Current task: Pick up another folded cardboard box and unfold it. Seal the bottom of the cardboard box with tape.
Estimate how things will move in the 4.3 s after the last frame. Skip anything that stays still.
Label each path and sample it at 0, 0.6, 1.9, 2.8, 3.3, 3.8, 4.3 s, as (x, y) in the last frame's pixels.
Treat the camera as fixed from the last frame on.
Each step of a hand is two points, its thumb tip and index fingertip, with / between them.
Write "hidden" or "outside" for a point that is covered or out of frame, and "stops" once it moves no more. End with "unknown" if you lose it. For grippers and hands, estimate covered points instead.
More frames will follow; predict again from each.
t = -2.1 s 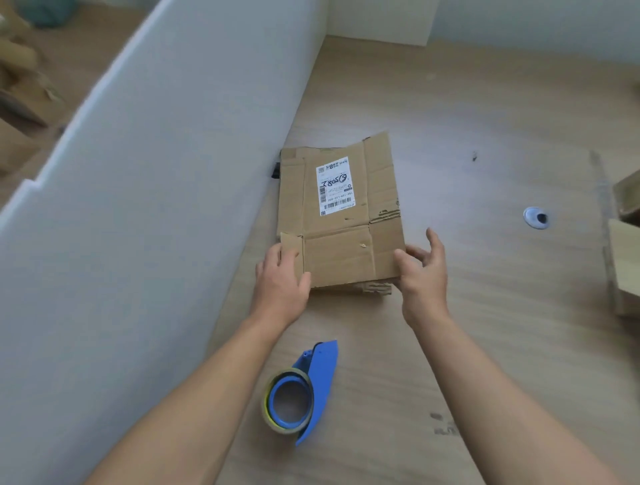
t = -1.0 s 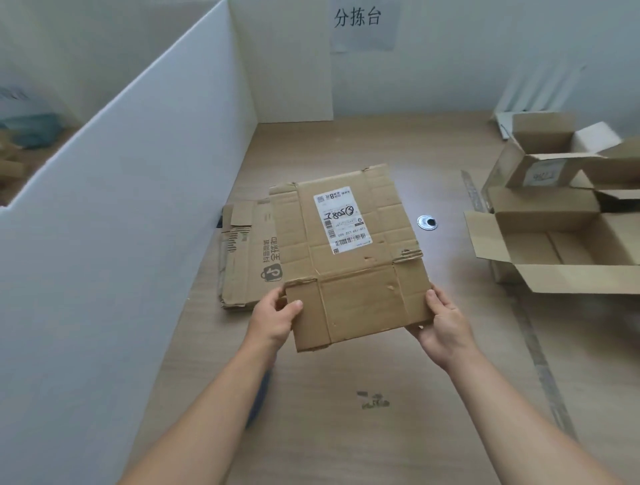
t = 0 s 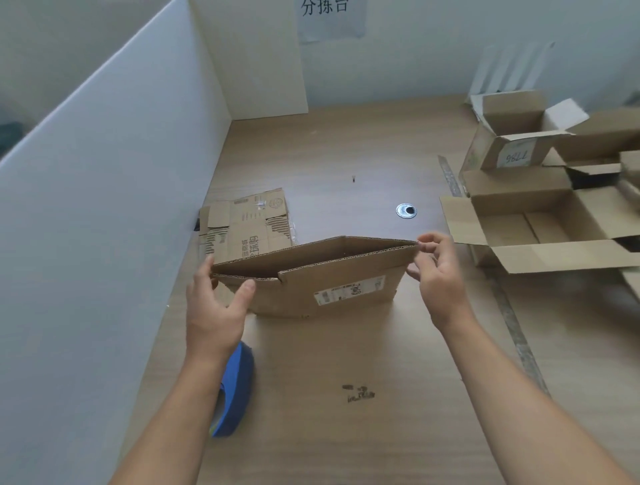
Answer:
brown cardboard box with white shipping label: (315, 278) (330, 282) (340, 311) (351, 296) (339, 353) (337, 341) (341, 342)
blue tape dispenser with tape roll: (232, 390) (232, 390) (232, 390) (232, 390) (232, 390) (232, 390) (215, 386)
left hand: (252, 281)/(214, 252) (276, 281)/(270, 271) (293, 303)/(289, 276) (283, 306)/(278, 308) (274, 362)/(274, 366) (284, 368)/(277, 348) (230, 387)/(213, 352)
right hand: (416, 254)/(414, 241) (394, 270)/(382, 247) (354, 313)/(361, 286) (385, 315)/(378, 265) (346, 368)/(340, 310) (363, 374)/(343, 326) (329, 361)/(336, 331)

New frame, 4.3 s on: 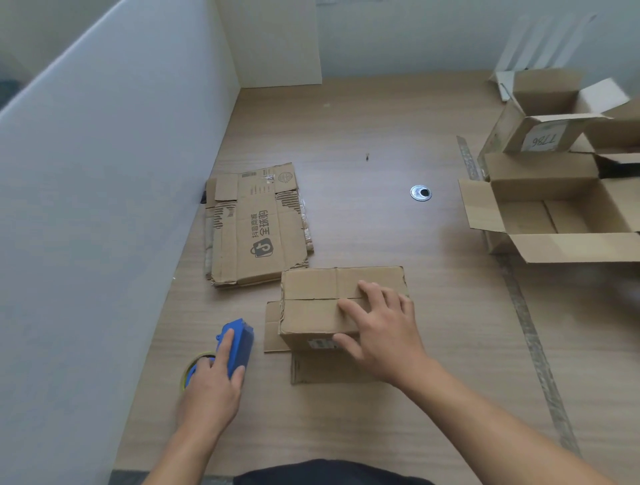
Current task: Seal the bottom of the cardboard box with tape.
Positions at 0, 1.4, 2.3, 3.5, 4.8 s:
blue tape dispenser with tape roll: (222, 360) (403, 285) (459, 280) (485, 290) (323, 311)
left hand: (236, 361)/(220, 326) (306, 324)/(335, 293) (333, 322)/(355, 291) (335, 320)/(356, 286) (242, 317)/(272, 278)
right hand: (338, 341)/(346, 311) (360, 294)/(357, 296) (434, 303)/(434, 318) (413, 296)/(422, 298) (400, 286)/(399, 279)

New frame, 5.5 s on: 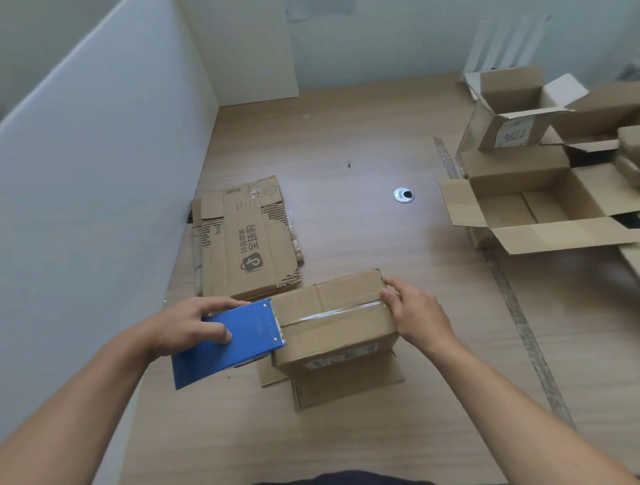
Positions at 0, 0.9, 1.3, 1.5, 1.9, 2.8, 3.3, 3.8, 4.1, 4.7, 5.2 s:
brown cardboard box with white shipping label: (335, 332) (327, 334) (326, 336) (328, 326) (334, 322) (343, 304) (345, 304) (341, 310) (352, 302) stops
blue tape dispenser with tape roll: (228, 342) (220, 344) (221, 344) (220, 345) (233, 355) (245, 384) (264, 373) (271, 378) (267, 369) (256, 339) (271, 340)
left hand: (229, 339)/(253, 310) (223, 340)/(248, 310) (224, 337)/(250, 310) (222, 340)/(247, 313) (234, 350)/(255, 323) (244, 381)/(261, 347) (267, 365)/(278, 341) (277, 364)/(281, 344) (269, 362)/(265, 328) (263, 366)/(263, 322) (270, 370)/(281, 326)
right hand: (384, 290)/(381, 278) (369, 291)/(367, 293) (348, 321)/(339, 309) (315, 341)/(318, 314) (327, 339)/(324, 299) (333, 294)/(326, 263) (333, 294)/(327, 264) (317, 305)/(316, 288) (306, 346)/(310, 306) (355, 339)/(325, 326) (315, 318)/(306, 301)

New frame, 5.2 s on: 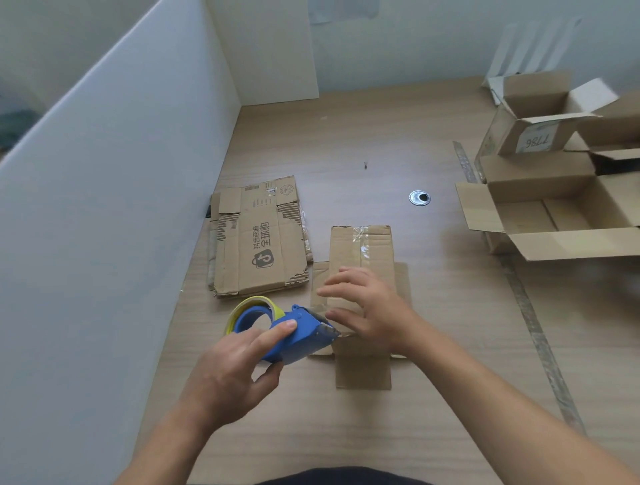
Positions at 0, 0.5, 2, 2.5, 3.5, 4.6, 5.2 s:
left hand: (280, 360)/(292, 318) (280, 368)/(298, 310) (268, 332)/(303, 299) (282, 325)/(310, 308) (282, 328)/(311, 308) stops
right hand: (326, 313)/(318, 296) (334, 308)/(340, 313) (422, 334)/(427, 348) (396, 338)/(400, 353) (387, 348)/(383, 354) (386, 340)/(388, 336) (395, 341)/(399, 312)

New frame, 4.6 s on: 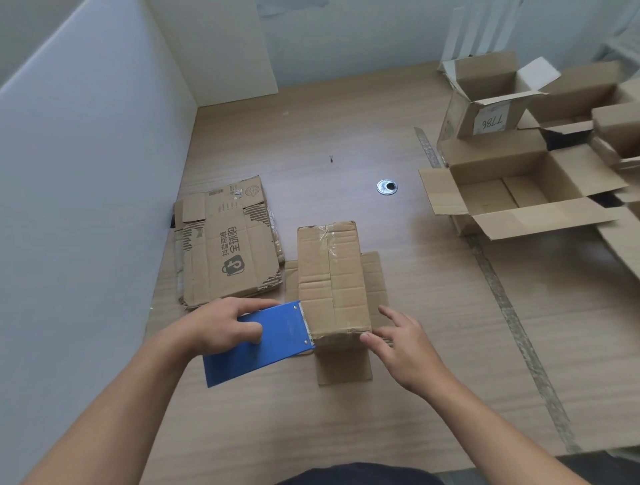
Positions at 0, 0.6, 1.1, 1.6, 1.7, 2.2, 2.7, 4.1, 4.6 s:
blue tape dispenser with tape roll: (257, 341) (257, 342) (261, 342) (279, 344) (277, 345) (276, 350) (249, 361) (283, 368) (261, 372)
left hand: (258, 334)/(286, 311) (258, 337)/(287, 312) (260, 336)/(289, 310) (275, 340)/(303, 311) (275, 342)/(302, 312) (272, 348)/(300, 315) (242, 358)/(277, 325) (285, 356)/(291, 331) (253, 365)/(252, 322)
right hand: (363, 334)/(365, 330) (371, 335)/(373, 305) (354, 332)/(338, 311) (373, 318)/(352, 302) (373, 318)/(354, 296) (339, 335)/(326, 310) (340, 326)/(328, 306) (332, 335)/(325, 310) (326, 342)/(331, 323)

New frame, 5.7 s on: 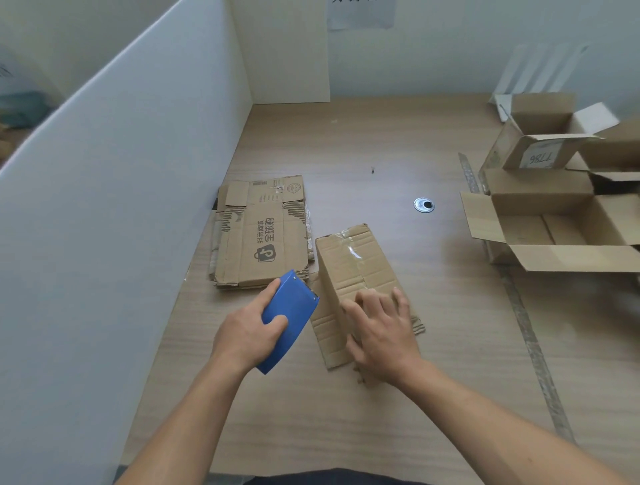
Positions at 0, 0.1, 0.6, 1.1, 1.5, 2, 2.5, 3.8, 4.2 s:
brown cardboard box with white shipping label: (360, 293) (361, 294) (370, 295) (392, 302) (385, 291) (367, 272) (366, 267) (376, 264) (376, 264)
blue tape dispenser with tape roll: (285, 320) (286, 317) (284, 302) (282, 302) (279, 301) (281, 301) (290, 294) (314, 313) (314, 317)
left hand: (278, 314)/(278, 274) (278, 312)/(277, 272) (276, 299)/(276, 259) (274, 298)/(274, 257) (270, 297)/(269, 257) (272, 298)/(270, 256) (287, 302)/(290, 257) (300, 337)/(321, 293) (298, 335)/(320, 290)
right hand: (354, 344)/(347, 307) (356, 347)/(347, 305) (393, 316)/(371, 275) (361, 316)/(371, 280) (347, 309)/(360, 275) (361, 318)/(343, 279) (388, 306)/(357, 282) (380, 296)/(390, 301) (420, 297)/(426, 306)

